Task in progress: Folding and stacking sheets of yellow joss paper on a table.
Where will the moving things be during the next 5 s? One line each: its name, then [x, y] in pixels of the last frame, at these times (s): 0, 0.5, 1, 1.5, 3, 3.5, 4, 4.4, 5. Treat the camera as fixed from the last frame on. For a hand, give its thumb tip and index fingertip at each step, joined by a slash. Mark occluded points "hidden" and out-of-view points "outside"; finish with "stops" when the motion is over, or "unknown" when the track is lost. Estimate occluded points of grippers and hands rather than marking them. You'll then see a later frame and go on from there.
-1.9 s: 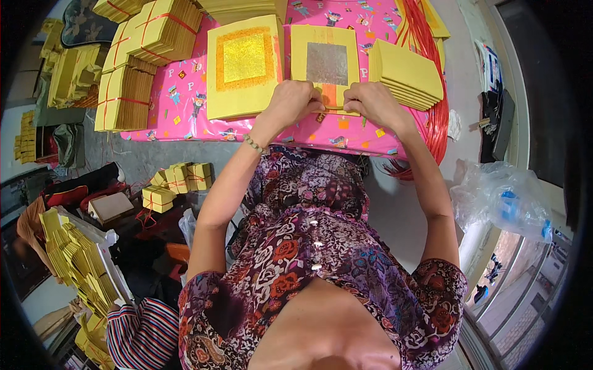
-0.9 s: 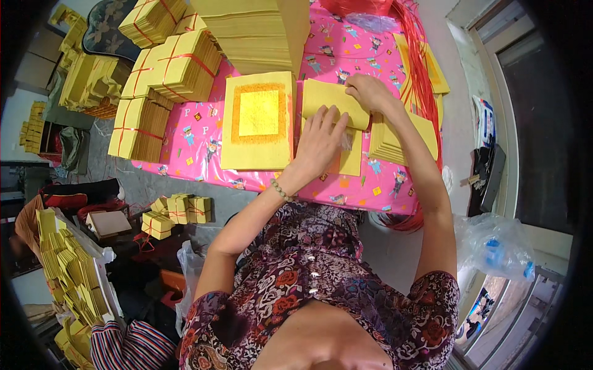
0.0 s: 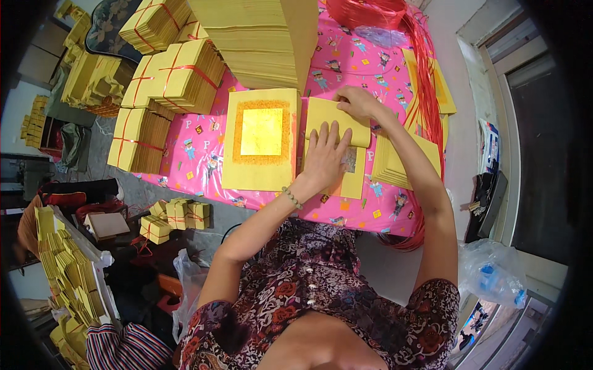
yellow joss paper sheaf with silver foil: [337, 121] [337, 121] [337, 122] [338, 122] [335, 121] [336, 122] [336, 121] [346, 99] [408, 114]
left hand: [344, 166]/[349, 130] [349, 169]/[349, 132] [353, 174]/[350, 136] [355, 182]/[350, 137] [342, 177]/[327, 138] [341, 179]/[325, 139] [337, 167]/[319, 132] [326, 82]/[313, 84] [385, 110]/[382, 96]
right hand: [338, 107]/[337, 100] [335, 110]/[333, 100] [338, 110]/[335, 100] [358, 151]/[363, 143] [334, 144]/[354, 136] [333, 143]/[355, 134] [340, 142]/[346, 129] [364, 106]/[366, 103] [434, 127]/[443, 113]

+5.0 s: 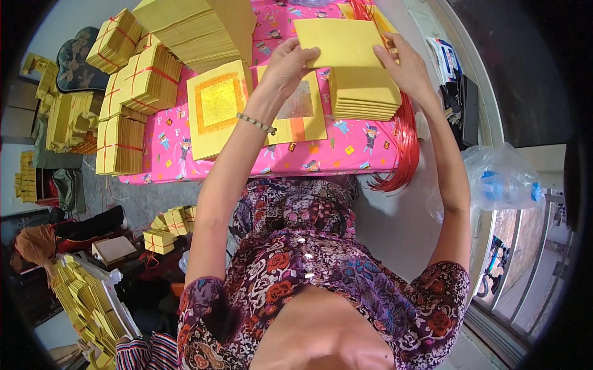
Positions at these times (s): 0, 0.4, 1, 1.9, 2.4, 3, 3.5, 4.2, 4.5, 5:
yellow joss paper sheaf with silver foil: [340, 43] [367, 77] stops
left hand: [321, 49]/[318, 41] [349, 83]/[343, 75] [348, 92]/[338, 79] [306, 112]/[299, 92] [247, 149]/[234, 130] [242, 149]/[235, 137] stops
right hand: [376, 50]/[383, 39] [393, 83]/[400, 73] [388, 92]/[396, 82] [371, 72]/[369, 61] [243, 61]/[233, 58] [235, 64]/[232, 60] [266, 131]/[256, 117] [272, 138]/[266, 127] [271, 135]/[267, 128] [266, 127]/[265, 124]

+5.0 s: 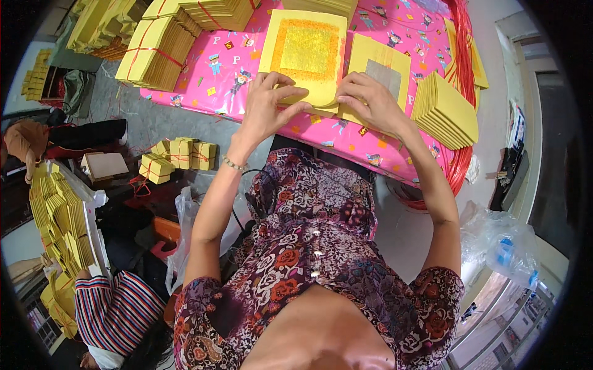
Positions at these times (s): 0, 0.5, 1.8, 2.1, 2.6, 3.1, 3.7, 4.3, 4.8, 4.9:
yellow joss paper sheaf with gold foil: [305, 56] [305, 57] [306, 50] [304, 39] [306, 33] stops
left hand: [306, 107]/[303, 92] [306, 105]/[303, 91] [294, 93]/[299, 82] [316, 78]/[322, 47] [330, 73]/[325, 37] [332, 71]/[322, 37] [332, 76]/[316, 41] [327, 83]/[314, 46] stops
right hand: [343, 100]/[342, 96] [343, 101]/[343, 97] [334, 90]/[340, 81] [339, 44]/[342, 41] [335, 16]/[340, 8] [306, 21]/[305, 18] [309, 21]/[304, 16] [310, 24]/[304, 17] [307, 25]/[304, 19] [311, 26]/[302, 15]

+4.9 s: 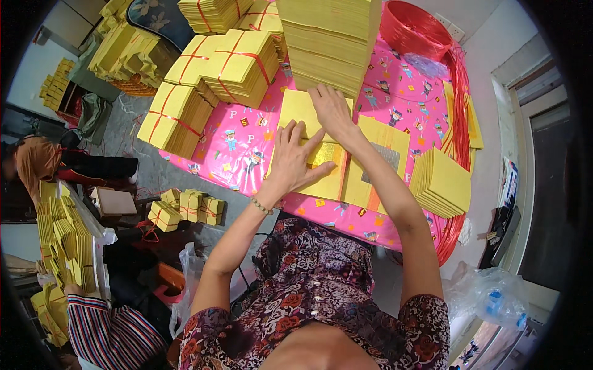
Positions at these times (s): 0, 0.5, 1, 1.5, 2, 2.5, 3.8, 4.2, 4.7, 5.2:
yellow joss paper sheaf with gold foil: [314, 115] [316, 116] [316, 116] [317, 115] [317, 115] [316, 114] [234, 148] [236, 154] stops
left hand: [332, 165]/[322, 130] [327, 168]/[323, 132] [318, 162]/[311, 129] [306, 159]/[308, 130] [304, 158]/[306, 129] [297, 135]/[295, 114] [220, 153]/[204, 150] [231, 165]/[203, 152] [312, 186]/[313, 177] [312, 184]/[312, 178]
right hand: [319, 103]/[311, 91] [328, 165]/[332, 132] [324, 164]/[331, 128] [320, 164]/[321, 132] [320, 165]/[315, 136] [324, 139]/[325, 127] [338, 188]/[337, 177] [336, 193]/[340, 183] [337, 180]/[340, 176] [335, 178]/[339, 175]

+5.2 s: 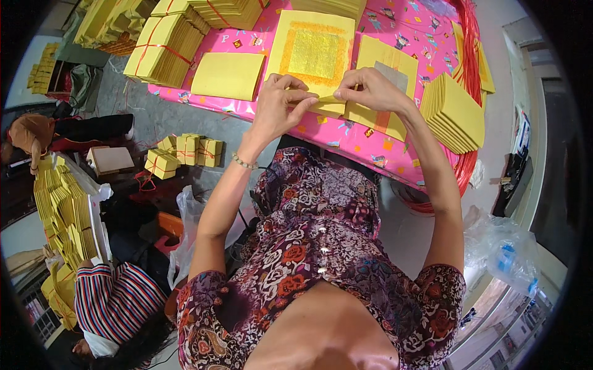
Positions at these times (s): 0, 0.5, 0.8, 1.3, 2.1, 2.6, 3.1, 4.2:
yellow joss paper sheaf with gold foil: [312, 56] [312, 56] [311, 56] [313, 49] [313, 36] stops
left hand: [312, 102]/[312, 96] [312, 101]/[310, 97] [313, 100]/[310, 97] [313, 95]/[314, 83] [333, 72]/[331, 37] [334, 70]/[322, 34] [332, 74]/[320, 41] [326, 78]/[318, 44]
right hand: [338, 96]/[342, 94] [337, 95]/[346, 97] [337, 95]/[345, 97] [335, 89]/[342, 85] [338, 24]/[338, 17] [316, 19]/[313, 15] [311, 23]/[311, 16] [309, 24]/[308, 17]

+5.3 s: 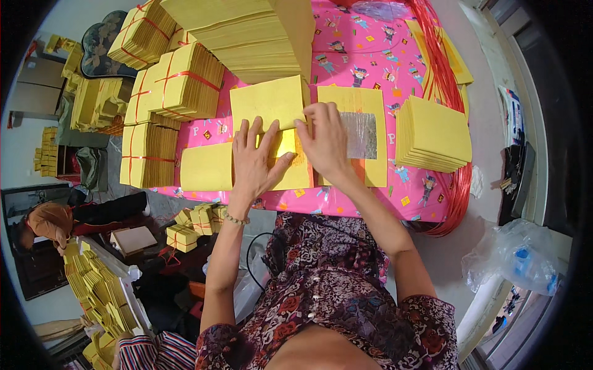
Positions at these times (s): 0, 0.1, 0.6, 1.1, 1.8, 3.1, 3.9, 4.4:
yellow joss paper sheaf with gold foil: [268, 104] [268, 103] [268, 105] [270, 106] [269, 105] [268, 101] [209, 149] [214, 161]
left hand: [291, 155]/[276, 123] [291, 155]/[276, 123] [292, 156]/[278, 122] [296, 153]/[284, 121] [293, 150]/[280, 118] [253, 135]/[241, 113] [191, 163]/[182, 157] [202, 171]/[192, 169]
right hand: [299, 123]/[308, 114] [304, 123]/[316, 116] [296, 119]/[310, 126] [300, 116]/[314, 124] [305, 149]/[297, 119] [292, 124]/[284, 106] [225, 128]/[226, 115] [227, 143]/[227, 131]

